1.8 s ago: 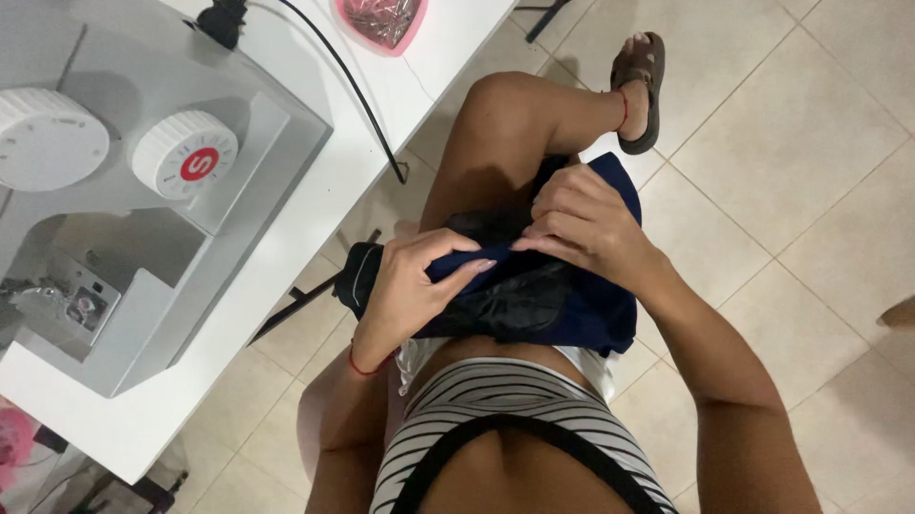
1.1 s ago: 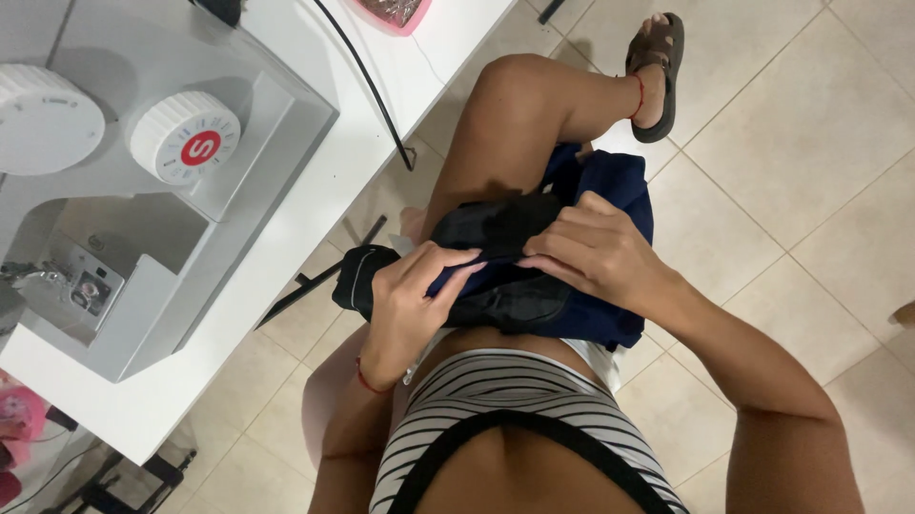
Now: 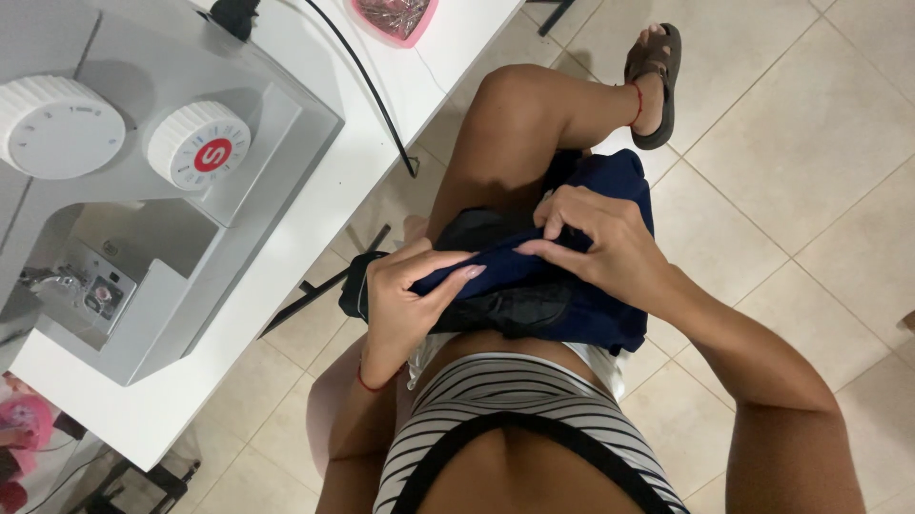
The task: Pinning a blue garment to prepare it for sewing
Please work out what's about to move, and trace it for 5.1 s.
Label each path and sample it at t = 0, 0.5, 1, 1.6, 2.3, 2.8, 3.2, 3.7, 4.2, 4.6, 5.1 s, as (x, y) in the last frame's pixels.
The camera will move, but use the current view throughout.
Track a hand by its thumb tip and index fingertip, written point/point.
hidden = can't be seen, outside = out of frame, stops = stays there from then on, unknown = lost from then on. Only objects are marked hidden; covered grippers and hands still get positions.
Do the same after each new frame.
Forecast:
navy blue garment with black lining: (526, 271) (523, 275) (522, 277) (523, 255) (509, 252) (511, 257) (528, 250) (533, 246) (528, 246) (524, 253) (533, 262)
silver straight pin: hidden hidden hidden hidden outside (504, 234) (504, 251) (507, 258) (497, 260) hidden hidden
left hand: (478, 264)/(481, 256) (475, 263)/(481, 254) (504, 266)/(493, 254) (497, 225)/(494, 215) (488, 224)/(484, 217) (478, 224)/(483, 220) (491, 235)/(494, 229) (502, 250)/(510, 239) (498, 242)/(495, 236) (499, 258)/(512, 264) (504, 269)/(524, 267)
right hand: (521, 248)/(549, 243) (510, 252)/(503, 247) (514, 248)/(510, 245) (447, 26)/(455, 26) outside (499, 237)/(500, 230) (514, 253)/(509, 244) (506, 259)/(537, 248) (505, 264)/(542, 254) (511, 279)/(536, 260) (527, 304)/(514, 228)

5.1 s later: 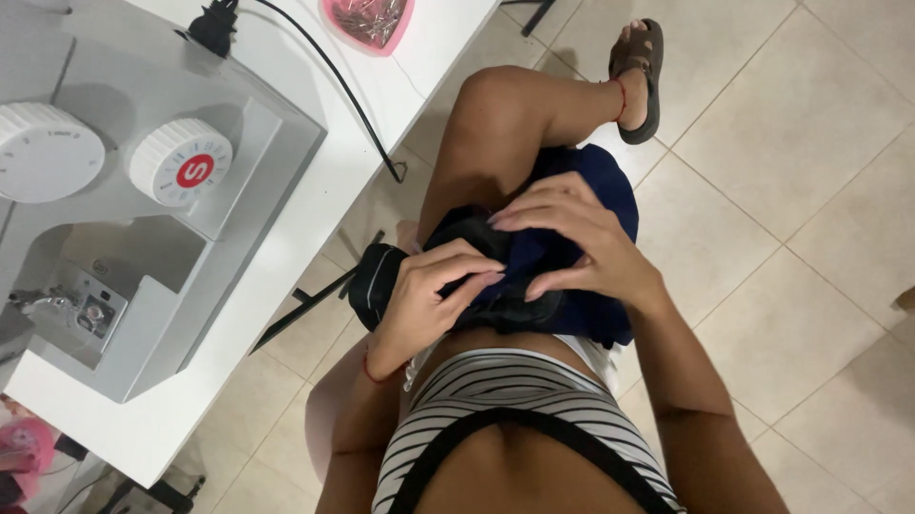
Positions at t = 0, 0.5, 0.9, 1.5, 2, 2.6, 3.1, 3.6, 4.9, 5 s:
navy blue garment with black lining: (520, 260) (518, 275) (522, 274) (530, 273) (523, 256) (508, 251) (507, 254) (506, 254) (511, 244) (512, 246)
silver straight pin: hidden hidden hidden hidden hidden hidden hidden hidden (512, 10) (502, 95)
left hand: (493, 268)/(512, 265) (470, 277)/(474, 269) (489, 273)/(503, 256) (526, 259)/(524, 246) (507, 217)/(505, 206) (496, 211)/(492, 207) (496, 214)/(495, 210) (496, 214)/(495, 209) (495, 208)/(494, 201) (494, 207)/(493, 200)
right hand: (516, 301)/(500, 227) (536, 270)/(535, 259) (544, 258)/(543, 247) (545, 247)/(535, 242) (504, 105)/(507, 97) (415, 24)/(418, 7) (404, 11)/(402, 6) outside/(402, 12) outside/(526, 11) (501, 96)/(501, 96)

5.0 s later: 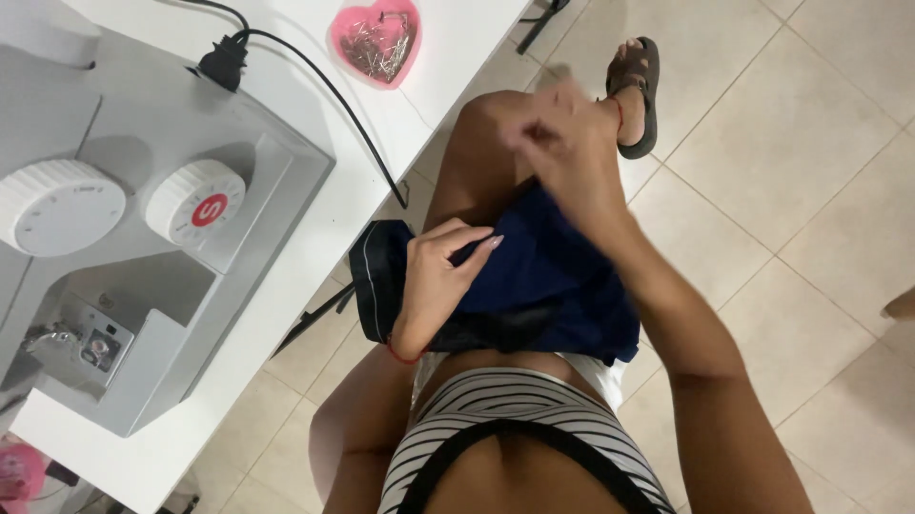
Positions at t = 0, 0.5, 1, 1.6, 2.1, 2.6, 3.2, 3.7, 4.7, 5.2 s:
navy blue garment with black lining: (518, 277) (525, 278) (523, 283) (520, 283) (518, 282) (532, 299) (545, 301) (646, 371) (523, 319) (510, 318)
silver straight pin: (506, 131) (503, 255) (501, 257) (494, 257) (504, 256) hidden hidden hidden hidden hidden
left hand: (499, 239)/(498, 231) (497, 243)/(506, 231) (505, 250)/(514, 237) (498, 243)/(501, 233) (496, 246)/(503, 235) (507, 277)/(534, 246) (546, 284)/(552, 274) (533, 454)/(527, 395) (443, 317)/(441, 305) (430, 316)/(444, 312)
right hand: (505, 132)/(505, 132) (506, 267)/(511, 258) (501, 259)/(502, 256) (499, 261)/(506, 253) (513, 257)/(526, 246) (522, 285)/(514, 262) (568, 281)/(561, 273) (753, 329)/(738, 316) (626, 254)/(635, 227) (503, 291)/(507, 290)

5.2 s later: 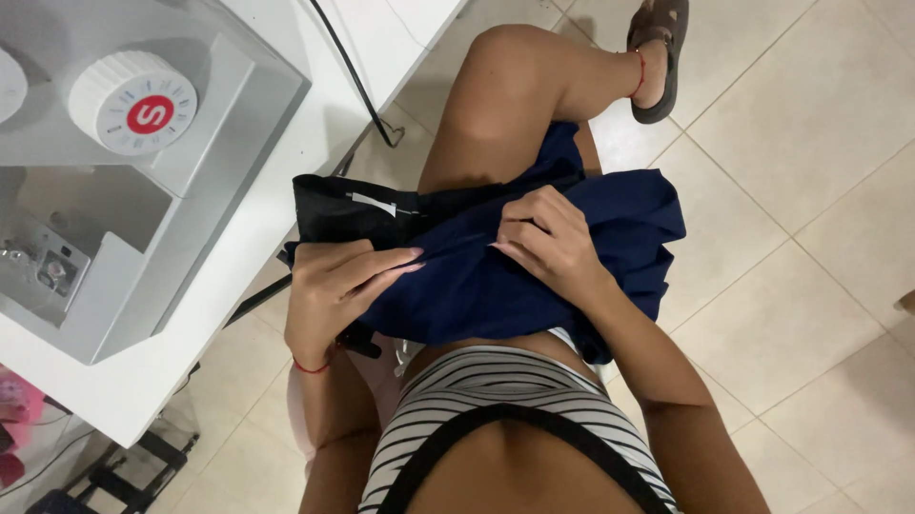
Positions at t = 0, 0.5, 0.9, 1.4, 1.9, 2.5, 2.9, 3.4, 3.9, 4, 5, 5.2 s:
left hand: (406, 255)/(421, 250) (408, 252)/(426, 247) (410, 253)/(427, 249) (407, 252)/(422, 249) (406, 249)/(417, 247) (409, 250)/(408, 248) (466, 262)/(452, 229) (512, 262)/(514, 250) (511, 263)/(518, 242) (510, 263)/(517, 244) (508, 227)/(515, 227) (513, 234)/(512, 225)
right hand: (489, 236)/(495, 237) (482, 235)/(484, 233) (487, 235)/(483, 237) (468, 255)/(482, 248) (480, 238)/(491, 235) (492, 227)/(497, 210) (520, 251)/(505, 250) (537, 262)/(533, 241) (530, 254)/(535, 247) (524, 253)/(530, 246) (489, 138)/(491, 108) outside

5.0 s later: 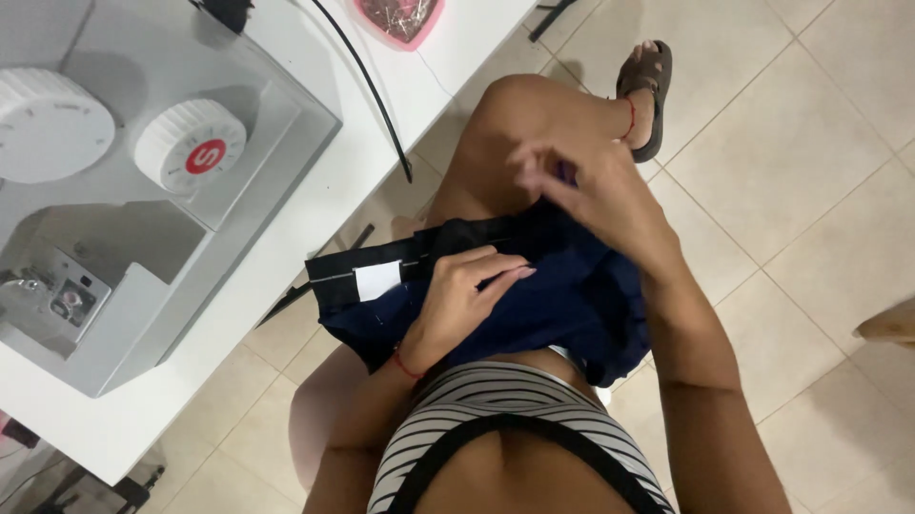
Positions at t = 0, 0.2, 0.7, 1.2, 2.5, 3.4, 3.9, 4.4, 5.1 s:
navy blue garment with black lining: (515, 297) (511, 291) (506, 277) (509, 279) (521, 277) (526, 279) (525, 281) (544, 292) (550, 303)
silver straight pin: hidden hidden hidden (403, 7) (521, 262) (509, 273) (518, 278) hidden hidden
left hand: (526, 266)/(533, 265) (530, 272)/(529, 264) (519, 261)/(517, 259) (522, 264)/(521, 262) (515, 251)/(523, 246) (525, 257)/(531, 249) (526, 268)/(518, 257) (525, 288)/(539, 275) (555, 292)/(565, 282)
right hand: (514, 185)/(516, 159) (418, 3)/(435, 3) (429, 10)/(413, 4) (433, 4)/(416, 2) (526, 267)/(531, 267) (515, 280)/(520, 281) (521, 276)/(526, 283) (550, 302)/(552, 279) (575, 293)/(570, 284)

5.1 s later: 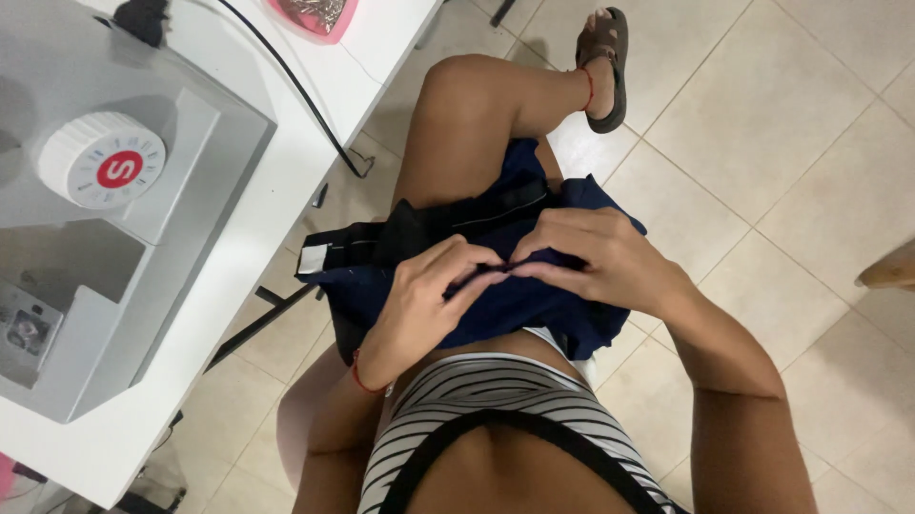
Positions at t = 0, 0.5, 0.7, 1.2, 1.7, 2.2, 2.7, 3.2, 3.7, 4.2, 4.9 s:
navy blue garment with black lining: (493, 283) (482, 275) (483, 271) (478, 253) (469, 254) (482, 256) (506, 264) (520, 270) (504, 266) (509, 271) (510, 280)
silver straight pin: hidden hidden hidden hidden outside (475, 219) (477, 254) (480, 268) hidden hidden hidden
left hand: (499, 271)/(505, 260) (472, 250)/(478, 244) (460, 219)/(469, 212) (455, 221)/(457, 209) (448, 219)/(445, 214) (470, 223)/(472, 217) (468, 241)/(482, 229) (478, 260)/(487, 247) (478, 264)/(479, 245) (476, 279)/(493, 266) (459, 295)/(457, 294)
right hand: (516, 270)/(511, 261) (504, 242)/(504, 236) (486, 208)/(486, 197) outside outside (486, 221)/(484, 210) (484, 264)/(508, 232) (481, 273)/(521, 248) (495, 280)/(534, 254) (497, 289)/(493, 271) (576, 276)/(581, 262)

